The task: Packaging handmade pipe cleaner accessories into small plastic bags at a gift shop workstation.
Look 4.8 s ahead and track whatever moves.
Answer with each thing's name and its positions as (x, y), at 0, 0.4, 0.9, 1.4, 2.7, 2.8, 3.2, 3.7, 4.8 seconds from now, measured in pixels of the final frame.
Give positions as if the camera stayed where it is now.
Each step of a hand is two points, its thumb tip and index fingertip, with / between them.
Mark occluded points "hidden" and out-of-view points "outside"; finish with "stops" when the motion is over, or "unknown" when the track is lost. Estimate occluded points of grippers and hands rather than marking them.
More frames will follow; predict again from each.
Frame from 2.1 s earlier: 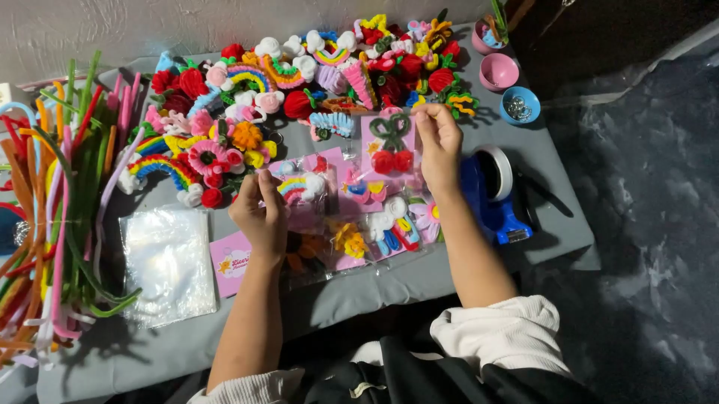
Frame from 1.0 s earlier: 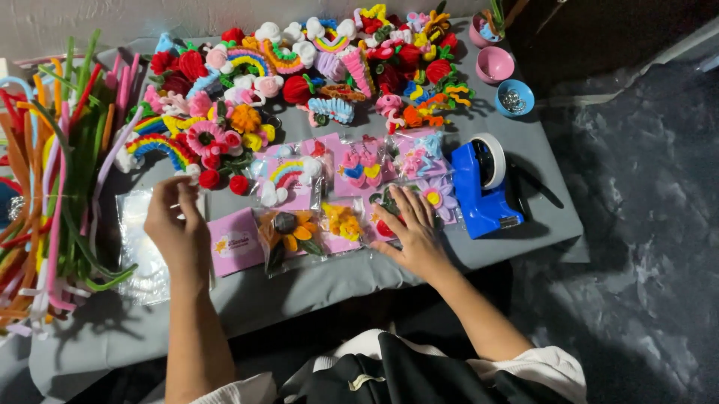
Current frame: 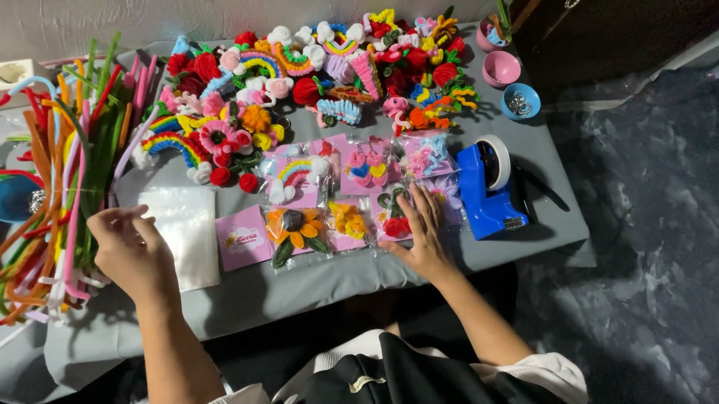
small clear plastic bag: (180, 238) (180, 238) (180, 238) (180, 234) (173, 196) (221, 159) (320, 168) (308, 174) (314, 185)
pink logo backing card: (243, 238) (243, 238) (243, 238) (243, 238) (275, 141) (302, 101) (351, 28) (323, 107) (324, 163)
left hand: (131, 218)/(128, 214) (144, 183)/(142, 181) (143, 212)/(147, 210) (148, 214)/(152, 214) (144, 188)/(159, 184) (188, 172)/(199, 169) (290, 140)/(292, 142) (293, 140)/(295, 143) (316, 163)/(313, 168)
right hand: (381, 245)/(399, 197) (386, 241)/(401, 199) (317, 213)/(323, 193) (258, 237)/(263, 209) (307, 135)/(301, 132) (337, 103)/(337, 88) (392, 43)/(399, 30) (345, 90)/(340, 71) (336, 137)/(321, 132)

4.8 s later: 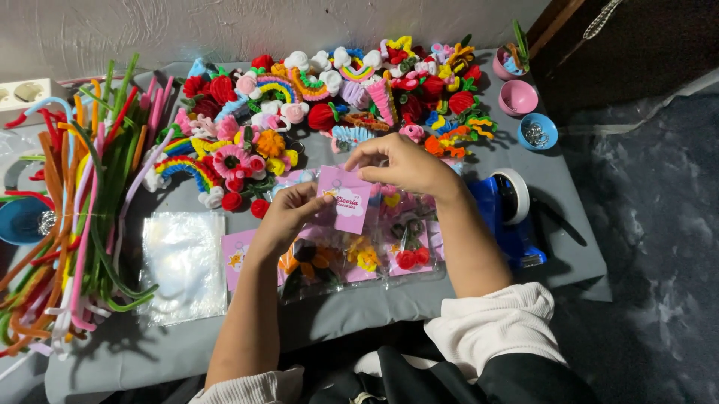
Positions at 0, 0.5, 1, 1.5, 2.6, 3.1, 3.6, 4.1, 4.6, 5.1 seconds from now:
small clear plastic bag: (336, 227) (337, 224) (335, 222) (336, 221) (329, 214) (332, 205) (333, 208) (332, 208) (334, 206) (331, 214)
pink logo backing card: (344, 199) (339, 214) (337, 213) (337, 212) (329, 206) (333, 199) (334, 200) (333, 201) (333, 200) (336, 211)
white and pink pipe cleaner cake slice: (425, 67) (425, 67) (425, 67) (425, 67) (425, 67) (425, 67) (425, 67) (425, 67) (424, 68) (432, 30)
left hand: (335, 199)/(332, 204) (336, 201)/(336, 200) (339, 198)/(336, 200) (337, 199)/(334, 201) (319, 187)/(326, 194) (318, 182)/(319, 197) (320, 183)/(323, 197) (319, 182)/(319, 198) (321, 184)/(324, 201) (322, 189)/(308, 162)
right hand: (358, 174)/(343, 168) (352, 187)/(340, 181) (348, 189)/(336, 182) (347, 185)/(337, 182) (361, 121)/(358, 122) (444, 41)/(429, 45) (436, 75)/(437, 79) (452, 57)/(440, 66) (414, 76)/(436, 49) (435, 46)/(440, 24)

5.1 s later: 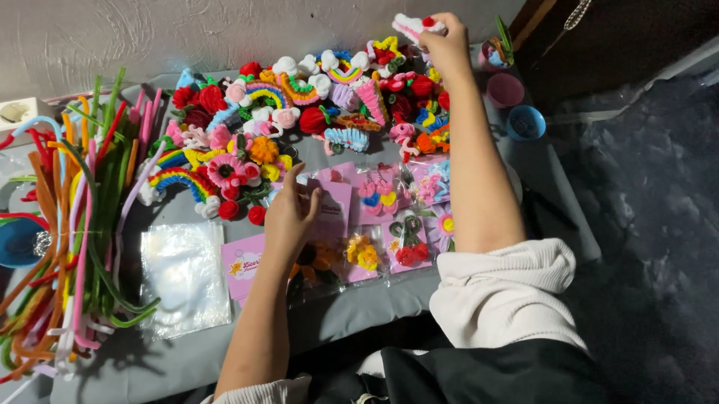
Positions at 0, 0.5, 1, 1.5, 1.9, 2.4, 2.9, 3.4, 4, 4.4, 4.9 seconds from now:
white and pink pipe cleaner cake slice: (418, 28) (335, 142) (338, 170) (341, 170) (345, 171) (347, 174) (347, 176) (336, 183) (329, 181) (327, 181) (322, 180)
left hand: (319, 192)/(303, 166) (320, 182)/(293, 152) (324, 183)/(317, 170) (327, 185)/(322, 172) (329, 188)/(325, 176) (331, 190)/(328, 177) (333, 191)/(328, 175) (332, 189)/(317, 169) (327, 188)/(311, 164) (316, 184)/(305, 161) (311, 179)/(312, 163)
right hand: (422, 44)/(425, 22) (356, 157)/(338, 120) (354, 175)/(340, 144) (348, 178)/(344, 164) (361, 164)/(357, 153) (351, 178)/(346, 162) (353, 178)/(350, 166) (353, 184)/(351, 169) (349, 178)/(345, 169) (346, 182)/(342, 169) (606, 201)/(607, 192)

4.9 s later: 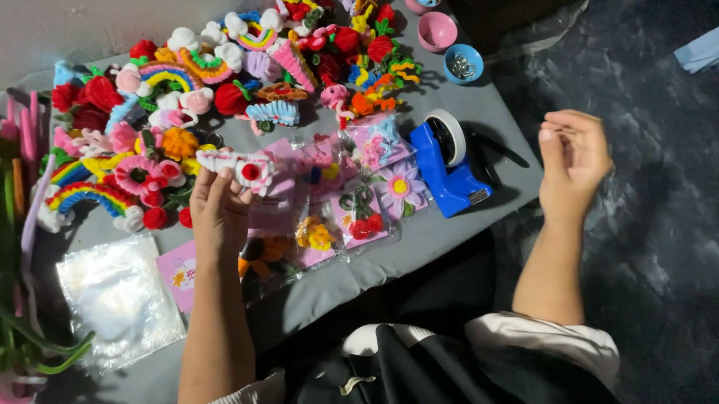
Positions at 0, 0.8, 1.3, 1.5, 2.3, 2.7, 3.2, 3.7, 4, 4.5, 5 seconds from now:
white and pink pipe cleaner cake slice: (239, 169) (252, 176) (270, 193) (273, 196) (253, 182) (256, 181) (253, 182) (252, 182) (252, 183) (252, 185) (244, 181)
black pliers: (492, 150) (518, 141) (323, 216) (320, 222) (309, 214) (307, 214) (308, 214) (307, 214) (308, 214) (318, 226) (319, 227)
left hand: (228, 170)/(226, 151) (248, 179)/(255, 160) (263, 193)/(282, 177) (265, 198)/(288, 182) (276, 200)/(269, 192) (276, 202)/(270, 189) (277, 201)/(261, 175) (277, 202)/(261, 176) (279, 201)/(259, 173) (276, 196)/(252, 172) (270, 191)/(248, 168)
right hand: (537, 136)/(538, 126) (531, 160)/(508, 132) (329, 229)/(325, 241) (328, 230)/(327, 250) (311, 237)/(314, 203) (310, 238)/(314, 201) (312, 236)/(317, 200) (312, 238)/(317, 200) (311, 237)/(315, 202) (324, 225)/(314, 239) (341, 216)/(305, 249)

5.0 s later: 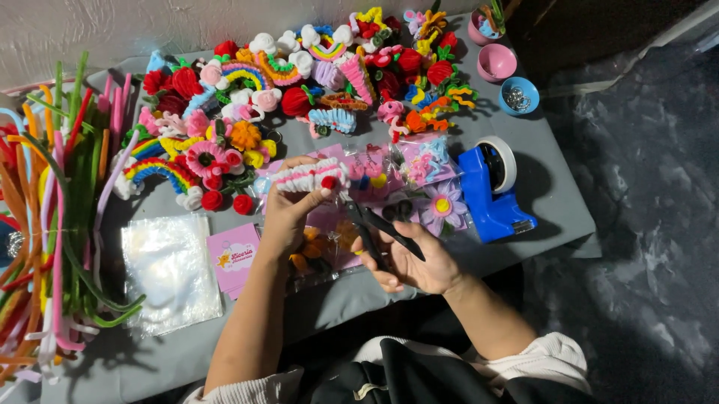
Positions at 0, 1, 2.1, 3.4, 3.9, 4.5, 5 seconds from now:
white and pink pipe cleaner cake slice: (311, 176) (314, 174) (323, 192) (317, 188) (314, 171) (317, 167) (318, 166)
black pliers: (374, 230) (536, 180) stops
left hand: (333, 189)/(317, 165) (323, 172)/(306, 148) (312, 171)/(329, 178) (308, 174)/(329, 180) (306, 173)/(322, 157) (321, 188)/(328, 164) (321, 179)/(325, 166)
right hand: (398, 222)/(356, 249) (526, 194)/(546, 169) (324, 174)/(314, 182) (329, 179)/(323, 172) (315, 201)/(314, 170) (594, 148)/(591, 136) (529, 197)/(544, 172)

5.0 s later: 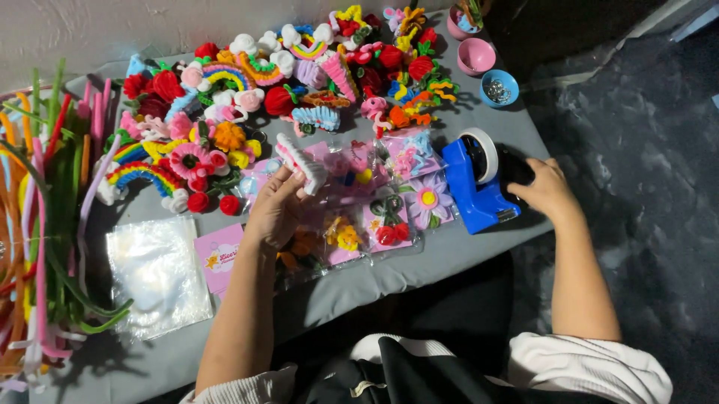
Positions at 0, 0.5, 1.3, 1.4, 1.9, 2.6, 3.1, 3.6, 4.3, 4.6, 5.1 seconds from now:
white and pink pipe cleaner cake slice: (300, 164) (296, 158) (280, 155) (279, 152) (276, 153) (273, 151) (270, 151) (266, 150) (301, 160) stops
black pliers: (519, 172) (481, 175) (325, 184) (324, 186) (322, 188) (322, 189) (326, 195) (317, 195) (357, 175) (351, 186) (370, 194)
left hand: (304, 176)/(307, 164) (306, 176)/(305, 157) (279, 174)/(291, 153) (277, 174)/(288, 151) (278, 175)/(288, 150) (281, 175)/(282, 150) (282, 175)/(278, 147) (281, 175)/(274, 146) (306, 182)/(307, 155) stops
right hand: (511, 187)/(525, 163) (515, 185)/(466, 157) (326, 193)/(329, 163) (325, 195)/(327, 164) (324, 198)/(324, 167) (326, 198)/(326, 177) (316, 204)/(320, 193) (320, 203)/(312, 213) (333, 183)/(342, 160) (327, 187)/(335, 168) (348, 195)/(352, 179)

